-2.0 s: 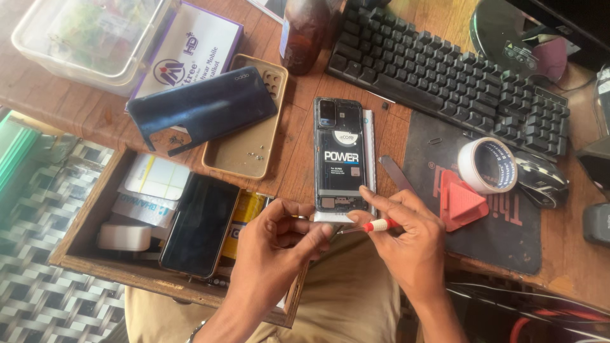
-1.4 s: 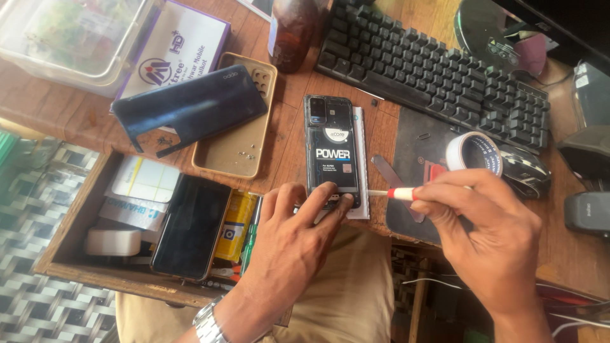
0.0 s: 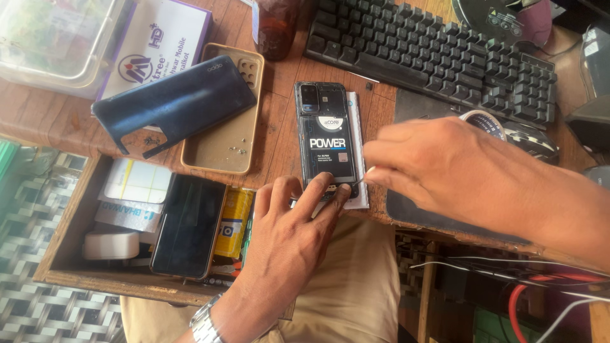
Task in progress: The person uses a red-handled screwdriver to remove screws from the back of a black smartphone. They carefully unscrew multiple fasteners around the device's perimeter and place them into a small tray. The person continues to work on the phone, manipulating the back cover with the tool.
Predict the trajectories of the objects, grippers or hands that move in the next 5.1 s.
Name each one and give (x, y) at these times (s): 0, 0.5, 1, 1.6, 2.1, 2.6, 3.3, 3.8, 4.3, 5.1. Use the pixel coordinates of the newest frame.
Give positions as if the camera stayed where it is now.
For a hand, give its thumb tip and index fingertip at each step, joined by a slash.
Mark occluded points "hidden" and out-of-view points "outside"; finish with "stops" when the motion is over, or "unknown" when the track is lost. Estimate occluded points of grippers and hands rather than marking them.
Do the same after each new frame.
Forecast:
red-handled screwdriver: (374, 171) (369, 175) (366, 178) (358, 180) hidden hidden hidden hidden (396, 152) hidden
black smartphone with exposed battery: (326, 140) (332, 138) (332, 137) (326, 139) (308, 139) (263, 142) (318, 141) (390, 96) (346, 121) (415, 97)
left hand: (326, 221)/(345, 185) (328, 220)/(348, 183) (329, 218)/(348, 181) (320, 215)/(343, 181) (323, 193)/(337, 181) (275, 198)/(280, 190) (335, 190)/(343, 182) (414, 143)/(419, 136) (367, 173)/(374, 163) (438, 146)/(446, 137)
right hand: (369, 186)/(369, 164) (380, 189)/(365, 178) (389, 185)/(395, 174) (385, 189)/(362, 162) (349, 196)/(365, 177) (292, 205)/(294, 198) (364, 183)/(364, 170) (464, 138)/(438, 127) (413, 156)/(410, 150) (487, 128)/(492, 119)

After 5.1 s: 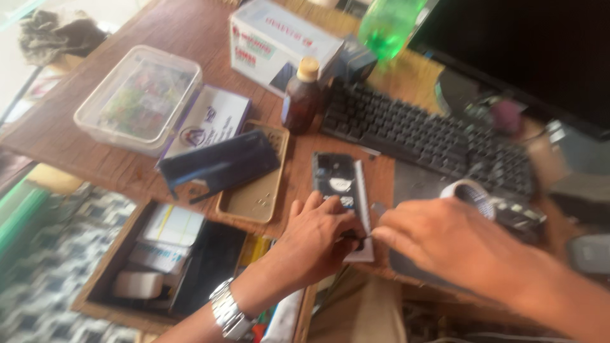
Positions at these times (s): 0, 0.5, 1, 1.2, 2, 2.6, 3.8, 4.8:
red-handled screwdriver: hidden hidden (365, 248) (373, 258) (413, 266) (408, 257) (410, 256) (418, 246)
black smartphone with exposed battery: (336, 200) (337, 210) (332, 218) (334, 221) (346, 222) stops
left hand: (356, 245)/(363, 237) (349, 249)/(354, 243) (343, 255)/(350, 248) (344, 250)/(351, 252) (371, 257)/(370, 237) (367, 246)/(364, 239) (362, 253)/(355, 243) (363, 249)/(362, 244)
right hand: (381, 236)/(391, 227) (375, 254)/(366, 241) (376, 260)/(374, 246) (382, 268)/(372, 253) (416, 271)/(409, 259) (407, 260)/(401, 248) (412, 259)/(404, 248) (408, 247)/(411, 237)

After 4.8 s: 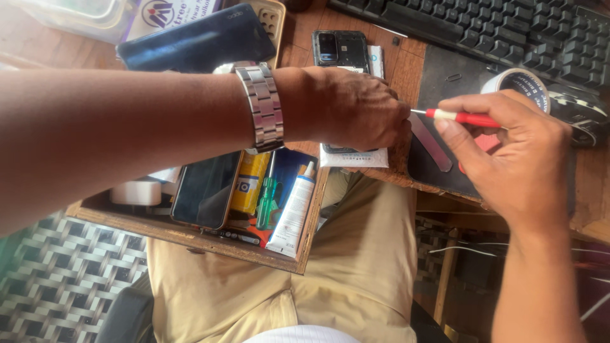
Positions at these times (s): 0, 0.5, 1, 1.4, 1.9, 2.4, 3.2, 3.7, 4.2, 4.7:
red-handled screwdriver: (457, 117) (443, 101) (450, 92) (457, 82) (468, 70) (467, 53) (430, 97) (418, 84) (404, 80) (398, 79)
black smartphone with exposed battery: (345, 92) (345, 92) (345, 92) (345, 92) (370, 42) (380, 27) (343, 55) stops
left hand: (372, 133)/(372, 128) (385, 116)/(371, 114) (379, 105)/(376, 100) (407, 101)/(397, 96) (410, 91)/(401, 76) (310, 47)/(303, 35) (345, 122)/(353, 98) (347, 121)/(354, 101) (351, 118)/(361, 95) (352, 118)/(361, 95)
right hand: (442, 120)/(449, 104) (422, 98)/(428, 85) (435, 93)/(441, 79) (445, 88)/(450, 77) (454, 72)/(459, 59) (449, 61)/(454, 49) (424, 95)/(425, 88) (405, 89)/(408, 81) (395, 103)/(392, 77) (398, 92)/(385, 78)

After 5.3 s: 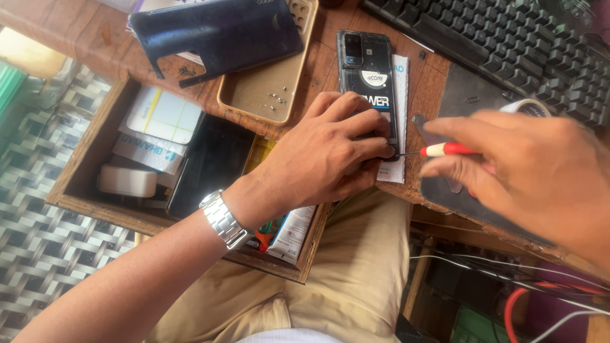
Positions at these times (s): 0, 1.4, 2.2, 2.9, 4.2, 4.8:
red-handled screwdriver: (444, 150) (445, 153) (462, 154) (477, 137) (476, 129) (482, 136)
black smartphone with exposed battery: (368, 96) (367, 99) (372, 97) (386, 91) (384, 94) (383, 101)
left hand: (374, 175)/(389, 153) (380, 177)/(401, 151) (392, 172)/(407, 146) (411, 150)/(428, 144) (414, 137)/(418, 132) (423, 108)/(409, 117)
right hand: (429, 169)/(432, 128) (435, 174)/(435, 130) (470, 162)/(461, 143) (470, 132)/(481, 124) (469, 129)/(477, 120) (472, 133)/(472, 130)

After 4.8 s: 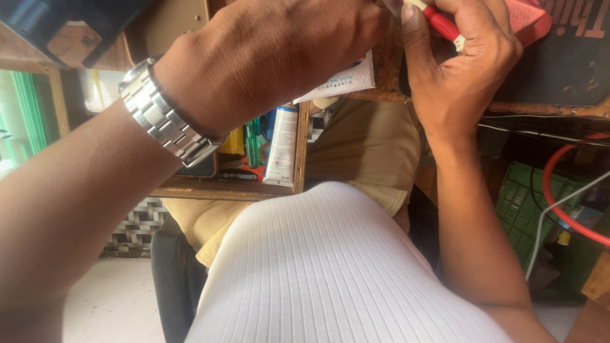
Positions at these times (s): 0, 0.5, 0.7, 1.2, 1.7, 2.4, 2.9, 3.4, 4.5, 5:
red-handled screwdriver: (431, 16) (430, 16) (425, 12) (422, 5) stops
black smartphone with exposed battery: (306, 2) (308, 10) (306, 1) outside outside outside outside outside stops
left hand: (345, 2)/(334, 19) (367, 60)/(378, 34) (368, 67)/(370, 1) (376, 21)/(388, 2) (369, 40)/(391, 19) (374, 48)/(388, 22) (366, 59)/(422, 1) (374, 32)/outside (362, 29)/outside (384, 62)/(435, 10)
right hand: (416, 16)/(420, 9) (413, 15)/(418, 6) (410, 14)/(418, 0) (412, 6)/outside (415, 8)/outside (413, 11)/outside (413, 16)/outside (409, 13)/outside (406, 7)/outside (414, 16)/outside

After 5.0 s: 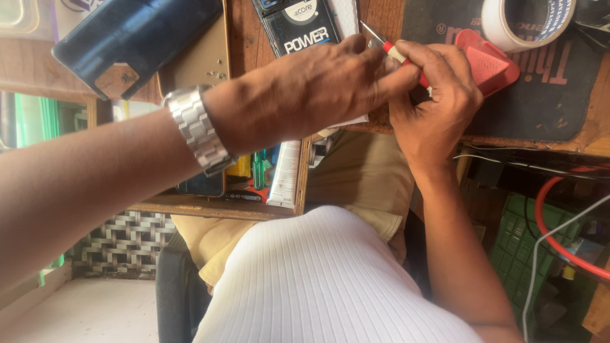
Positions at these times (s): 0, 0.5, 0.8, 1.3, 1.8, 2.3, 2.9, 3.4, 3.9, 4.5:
red-handled screwdriver: (399, 58) (398, 56) (399, 56) (401, 59) (398, 58) (397, 57) (409, 83) (388, 59) (368, 53) (346, 57)
black smartphone with exposed battery: (307, 37) (306, 38) (307, 39) (305, 35) (305, 35) (305, 35) (305, 30) (303, 15) (301, 8) (302, 9)
left hand: (372, 103)/(410, 65) (368, 71)/(405, 46) (368, 75)/(407, 45) (349, 66)/(364, 15) (227, 68)/outside (202, 54)/(180, 7) (324, 80)/(332, 49) (318, 62)/(330, 36) (314, 63)/(326, 33) (313, 66)/(332, 53)
right hand: (397, 66)/(403, 49) (390, 61)/(404, 49) (392, 62)/(405, 50) (396, 61)/(403, 51) (395, 64)/(401, 50) (393, 61)/(399, 47) (413, 90)/(427, 77) (383, 58)/(398, 49) (363, 59)/(374, 43) (352, 61)/(350, 48)

